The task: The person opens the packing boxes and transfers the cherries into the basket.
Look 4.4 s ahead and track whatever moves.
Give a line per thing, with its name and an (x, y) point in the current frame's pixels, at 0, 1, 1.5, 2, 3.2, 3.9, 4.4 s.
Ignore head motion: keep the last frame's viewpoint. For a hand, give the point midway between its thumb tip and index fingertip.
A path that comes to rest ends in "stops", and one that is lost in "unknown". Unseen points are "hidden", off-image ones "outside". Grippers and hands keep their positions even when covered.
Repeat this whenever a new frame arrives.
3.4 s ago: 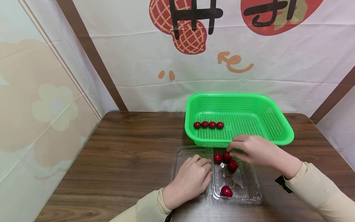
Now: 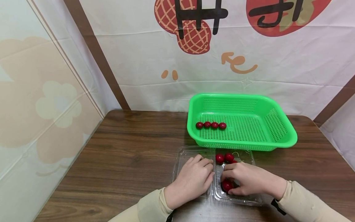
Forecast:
red cherry: (227, 185) (227, 183) (228, 179) (230, 176) (234, 164) (235, 153) (237, 142)
right hand: (218, 186) (217, 184) (218, 181) (219, 178) (223, 166) (225, 155) (227, 146)

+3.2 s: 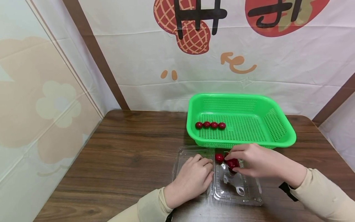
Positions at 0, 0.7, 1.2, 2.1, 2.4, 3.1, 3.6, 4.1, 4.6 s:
red cherry: (233, 163) (234, 153) (237, 142) (236, 132) (235, 129) (233, 124) (231, 121) (229, 118) (229, 118)
right hand: (222, 166) (225, 155) (226, 145) (225, 135) (226, 132) (224, 126) (221, 124) (220, 121) (219, 120)

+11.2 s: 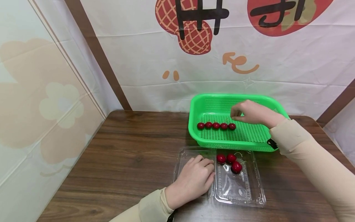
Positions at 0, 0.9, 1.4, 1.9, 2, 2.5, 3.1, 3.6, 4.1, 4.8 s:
right hand: (225, 120) (226, 129) (226, 134) (226, 139) (226, 140) (228, 147) (229, 154) (229, 159) (229, 164) (228, 168)

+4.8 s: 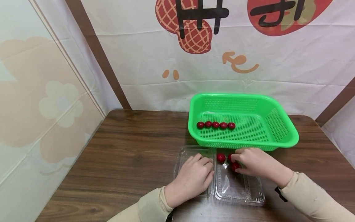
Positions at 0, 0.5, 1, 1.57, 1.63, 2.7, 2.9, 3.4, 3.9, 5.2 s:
red cherry: (235, 166) (234, 167) (234, 168) (235, 168) (235, 168) (234, 168) (234, 168) (236, 166) (238, 163) (242, 158)
right hand: (227, 167) (226, 169) (226, 169) (226, 171) (226, 171) (225, 170) (225, 169) (226, 167) (227, 165) (232, 159)

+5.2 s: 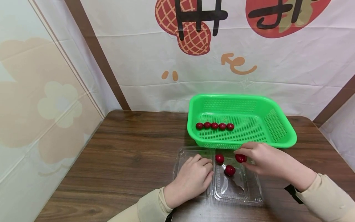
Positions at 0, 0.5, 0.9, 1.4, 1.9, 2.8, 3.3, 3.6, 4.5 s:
red cherry: (241, 158) (242, 153) (244, 149) (246, 141) (246, 135) (245, 125) (244, 121) (243, 119) (242, 118)
right hand: (231, 159) (233, 155) (233, 151) (236, 143) (237, 137) (236, 128) (236, 124) (235, 121) (234, 120)

